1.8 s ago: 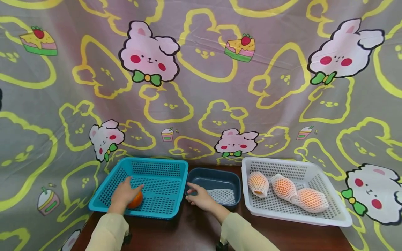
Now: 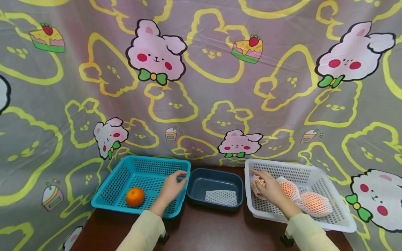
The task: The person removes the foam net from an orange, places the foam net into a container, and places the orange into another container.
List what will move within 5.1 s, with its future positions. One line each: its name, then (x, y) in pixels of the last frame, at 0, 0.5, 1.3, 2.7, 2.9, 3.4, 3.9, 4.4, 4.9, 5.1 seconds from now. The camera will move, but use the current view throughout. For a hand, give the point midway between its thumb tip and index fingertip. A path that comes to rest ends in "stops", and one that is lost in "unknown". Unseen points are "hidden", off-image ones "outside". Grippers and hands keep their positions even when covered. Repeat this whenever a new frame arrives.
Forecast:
left hand: (187, 177) (214, 184) (243, 194) (251, 198) (251, 199) (251, 198) (251, 199) stops
right hand: (254, 176) (259, 179) (260, 184) (257, 184) (257, 185) (258, 188) stops

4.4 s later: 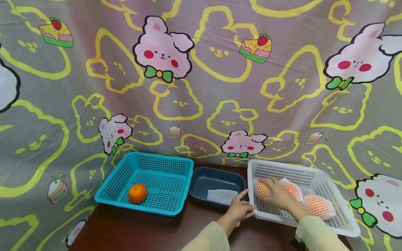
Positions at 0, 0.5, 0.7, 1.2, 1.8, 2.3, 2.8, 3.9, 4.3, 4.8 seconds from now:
orange: (263, 189) (266, 189) (265, 188) (259, 189) (244, 197) (237, 203) (231, 212) (221, 223) (221, 226) (220, 232)
white foam net: (263, 189) (265, 189) (264, 188) (258, 189) (243, 197) (237, 203) (231, 212) (221, 223) (220, 226) (219, 231)
left hand: (253, 199) (252, 201) (251, 201) (245, 197) (233, 193) (227, 198) (221, 205) (214, 214) (214, 215) (213, 219)
right hand: (260, 190) (262, 189) (261, 189) (255, 189) (242, 197) (235, 203) (228, 211) (220, 222) (219, 223) (219, 231)

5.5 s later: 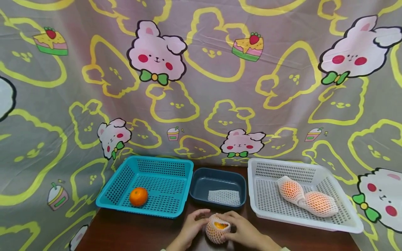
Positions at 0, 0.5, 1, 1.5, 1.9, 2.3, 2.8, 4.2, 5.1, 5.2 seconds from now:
left hand: (210, 217) (218, 221) (217, 223) (215, 222) (214, 221) (216, 220) (217, 222) (216, 226) stops

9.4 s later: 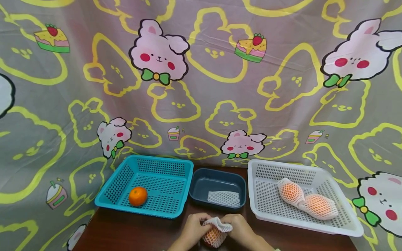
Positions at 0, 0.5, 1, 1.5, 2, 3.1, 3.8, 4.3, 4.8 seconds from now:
white foam net: (216, 231) (215, 228) (215, 229) (215, 230) (216, 227) (220, 217) (226, 204) (230, 192) (226, 187)
left hand: (214, 225) (216, 227) (216, 230) (215, 232) (214, 231) (212, 232) stops
right hand: (218, 228) (215, 225) (218, 228) (217, 227) (216, 225) (221, 213) (227, 201) (230, 189) (226, 183)

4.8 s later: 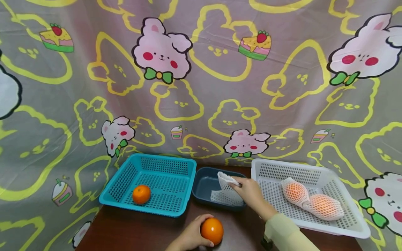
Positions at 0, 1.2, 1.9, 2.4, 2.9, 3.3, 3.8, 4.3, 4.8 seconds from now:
orange: (212, 231) (212, 231) (212, 231) (212, 231) (212, 232) (212, 232) (213, 233) (211, 233) (204, 227)
white foam net: (229, 186) (224, 176) (220, 178) (219, 184) stops
left hand: (214, 233) (214, 233) (213, 233) (214, 232) (214, 233) (214, 233) (215, 235) (212, 233) (205, 226)
right hand: (229, 182) (226, 178) (225, 181) (215, 191) (217, 193) (216, 193) (220, 192) (220, 191) (219, 188)

